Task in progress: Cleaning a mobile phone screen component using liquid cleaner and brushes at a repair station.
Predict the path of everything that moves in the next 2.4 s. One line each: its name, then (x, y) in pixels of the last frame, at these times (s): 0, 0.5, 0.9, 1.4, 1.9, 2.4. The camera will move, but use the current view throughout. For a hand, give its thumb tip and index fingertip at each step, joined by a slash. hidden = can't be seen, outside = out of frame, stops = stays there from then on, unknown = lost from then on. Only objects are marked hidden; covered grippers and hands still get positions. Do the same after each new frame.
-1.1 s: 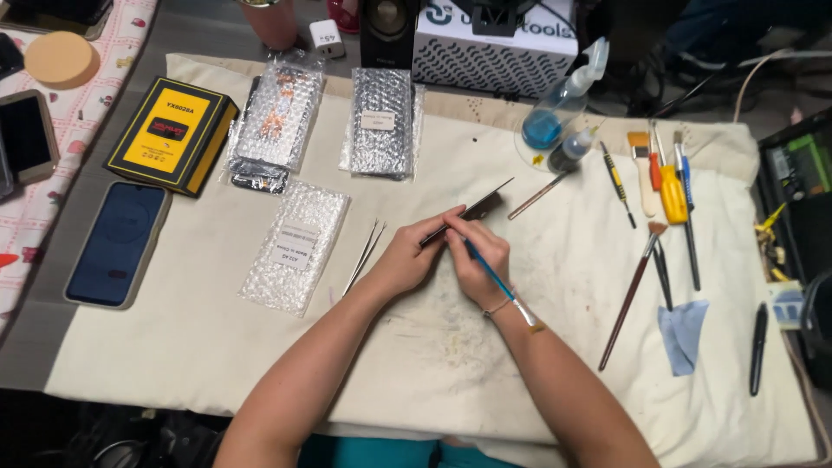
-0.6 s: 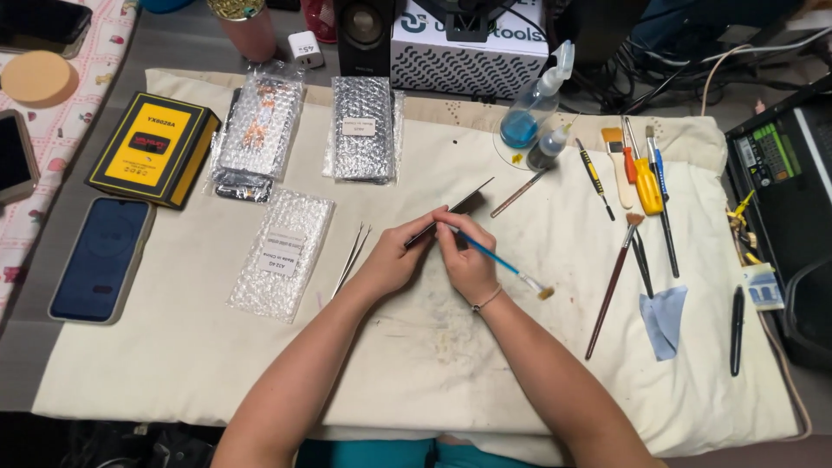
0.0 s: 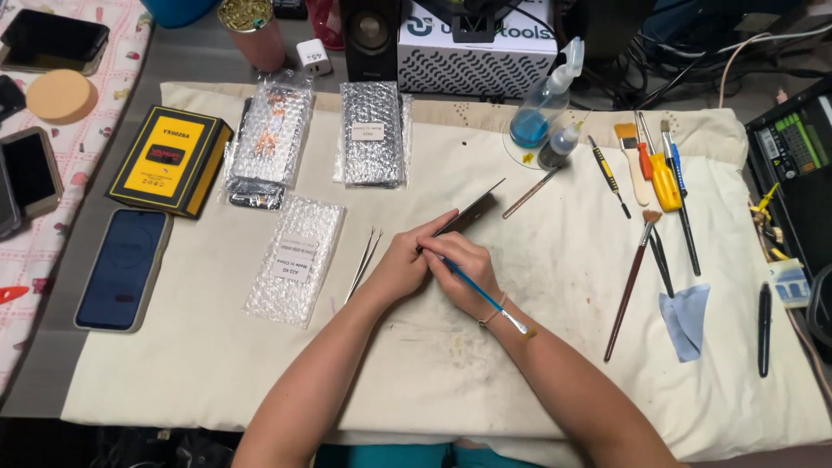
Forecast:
light blue handled paintbrush: (481, 292) (476, 301) (487, 288) (492, 279) (498, 274) (504, 272)
right hand: (426, 251)/(417, 243) (415, 258)/(407, 248) (429, 246)/(419, 235) (440, 237)/(431, 227) (444, 234)/(435, 222) (451, 226)/(444, 217)

